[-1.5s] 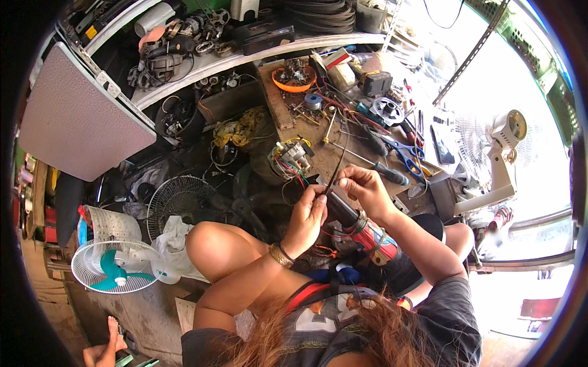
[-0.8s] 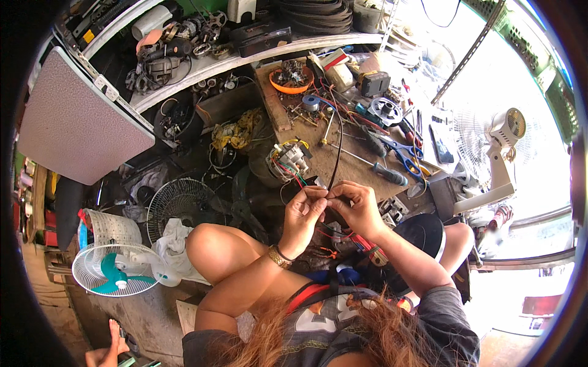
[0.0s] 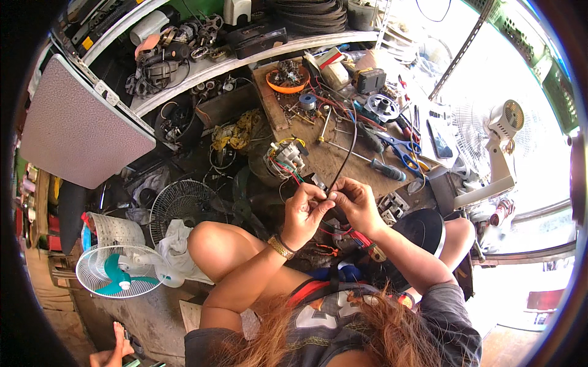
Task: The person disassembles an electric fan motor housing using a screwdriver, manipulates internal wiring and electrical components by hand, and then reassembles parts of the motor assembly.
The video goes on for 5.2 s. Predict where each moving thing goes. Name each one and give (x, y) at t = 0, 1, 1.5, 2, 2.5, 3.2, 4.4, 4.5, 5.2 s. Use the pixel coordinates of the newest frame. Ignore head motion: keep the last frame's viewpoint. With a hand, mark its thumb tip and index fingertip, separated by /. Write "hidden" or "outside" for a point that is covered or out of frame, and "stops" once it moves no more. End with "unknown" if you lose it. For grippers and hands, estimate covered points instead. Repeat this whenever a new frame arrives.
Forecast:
black-sleeved grey wire lead: (334, 182) (319, 177) (312, 174) (308, 177) (287, 176) (301, 182) (309, 185) (309, 185) (321, 192)
left hand: (334, 204)/(322, 192) (316, 193)/(319, 185) (315, 192)/(319, 185) (306, 186)/(310, 189) (283, 175)/(293, 171) (292, 189)/(304, 188) (307, 188)/(309, 186) (306, 187)/(308, 185) (317, 199)/(314, 188)
right hand: (330, 195)/(330, 194) (320, 183)/(324, 179) (306, 160)/(303, 156) (327, 158)/(321, 149) (349, 177)/(348, 174) (321, 177)/(320, 179) (323, 192)/(319, 184) (322, 192)/(319, 184) (334, 187)/(331, 196)

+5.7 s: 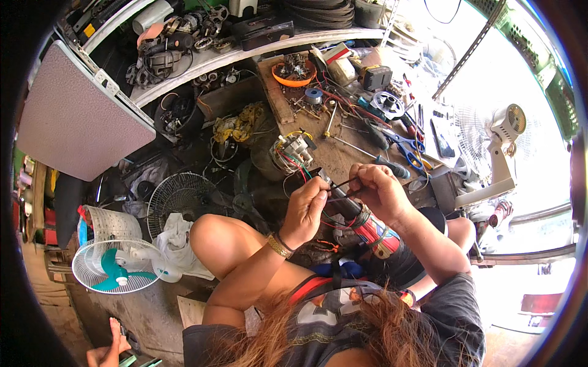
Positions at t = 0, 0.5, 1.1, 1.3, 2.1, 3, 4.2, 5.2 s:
black-sleeved grey wire lead: (336, 186) (345, 185) (310, 176) (313, 175) (327, 181) (330, 183) (322, 186) (285, 188)
left hand: (324, 190)/(325, 191) (328, 196)/(334, 202) (316, 191)/(323, 181) (317, 187)/(322, 169) (318, 187)/(323, 187) (323, 190)/(323, 187) (314, 195)/(317, 197) (283, 199)/(289, 189)
right hand: (361, 170)/(364, 184) (378, 147)/(396, 162) (365, 163)/(343, 162) (331, 187)/(330, 174) (327, 195)/(330, 190) (328, 196)/(329, 189) (321, 191)/(323, 194) (343, 128)/(344, 123)

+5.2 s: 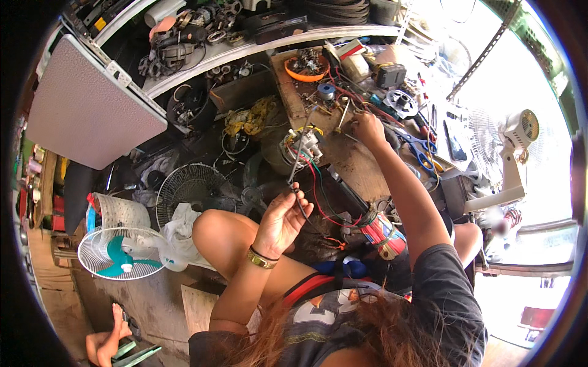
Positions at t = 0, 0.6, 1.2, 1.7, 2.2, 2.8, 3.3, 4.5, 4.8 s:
black-sleeved grey wire lead: (291, 183) (304, 180) (313, 187) (304, 192) (294, 193) (284, 175) (280, 173) (281, 159) (282, 158)
left hand: (289, 195)/(295, 185) (301, 189)/(303, 175) (312, 197)/(311, 182) (305, 200)/(304, 190) (300, 197)/(293, 190) (279, 177)/(274, 166) (273, 173)/(262, 162) (291, 156)/(272, 154) (291, 156)/(271, 156)
right hand: (353, 124)/(354, 119) (324, 188)/(324, 185) (319, 193)/(320, 192) (312, 198)/(313, 197) (304, 194)/(306, 193) (300, 176)/(307, 159) (302, 166)/(307, 156) (326, 149)/(326, 141) (334, 151)/(335, 144)

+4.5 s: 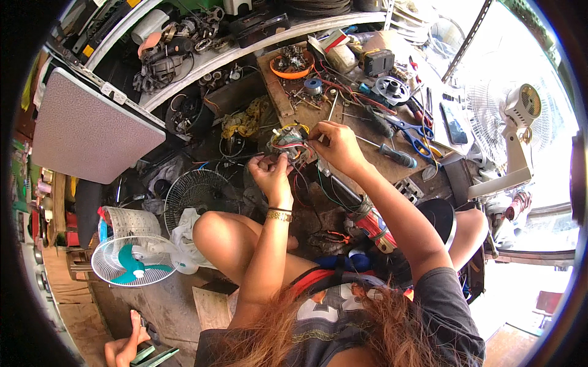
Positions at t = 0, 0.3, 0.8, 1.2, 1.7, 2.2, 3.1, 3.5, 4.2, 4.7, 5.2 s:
black-sleeved grey wire lead: (274, 158) (274, 157) (273, 152) (276, 153) (274, 154) (275, 154) (282, 152) stops
long screwdriver with black and teal handle: (383, 149) (383, 149) (387, 145) (400, 130) (363, 141) (356, 140) (280, 134) (279, 131) (261, 135) (268, 133) (267, 133)
left hand: (283, 154)/(264, 154) (282, 154)/(264, 155) (287, 151)/(271, 151) (291, 152)/(273, 153) (290, 151)/(273, 153) (291, 151)/(274, 153) (294, 156)/(271, 139) stops
right hand: (315, 144)/(315, 137) (323, 145)/(323, 138) (397, 157)/(396, 143) (419, 151)/(417, 130) (392, 149)/(379, 130) (388, 149)/(372, 131) (317, 114)/(283, 80) (307, 102)/(284, 71) (290, 112)/(240, 75) (288, 101)/(252, 61) (291, 105)/(252, 69)

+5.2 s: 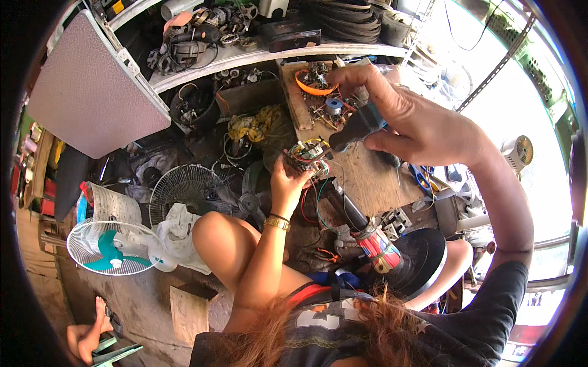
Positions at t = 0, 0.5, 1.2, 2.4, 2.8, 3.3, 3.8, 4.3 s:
black-sleeved grey wire lead: (296, 161) (295, 161) (296, 163) (293, 162) (294, 162) (284, 154) (283, 150) (287, 154)
long screwdriver with black and teal handle: (336, 144) (337, 139) (342, 142) (371, 145) (367, 144) (392, 160) (383, 161) (368, 161)
left hand: (310, 170)/(290, 149) (311, 170)/(292, 151) (309, 172)/(291, 154) (307, 170)/(289, 154) (308, 172)/(291, 153) (278, 140)/(271, 132) (278, 152)/(286, 147) (275, 148)/(275, 135)
right hand: (356, 123)/(333, 80) (356, 124)/(331, 83) (364, 132)/(347, 89) (354, 144)/(347, 114) (348, 139)/(347, 113) (396, 178)/(403, 165) (391, 181)/(397, 168) (284, 157)/(258, 144)

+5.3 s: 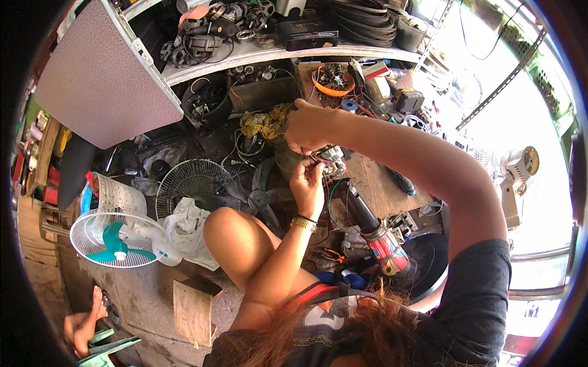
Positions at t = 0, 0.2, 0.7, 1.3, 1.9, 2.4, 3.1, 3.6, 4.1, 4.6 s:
left hand: (321, 163)/(317, 163) (321, 164)/(316, 163) (319, 163)/(315, 163) (317, 162)/(316, 162) (317, 161)/(316, 161) (316, 160)/(316, 161) (315, 159)/(315, 147) (327, 169)/(320, 151) stops
right hand: (309, 150)/(308, 152) (312, 151)/(308, 150) (316, 154)/(314, 152) (315, 153)/(312, 148) (320, 150)/(315, 149) (321, 158)/(324, 148) (325, 179)/(332, 174) (332, 199)/(335, 183) (333, 189)/(332, 183) (337, 186)/(339, 181)

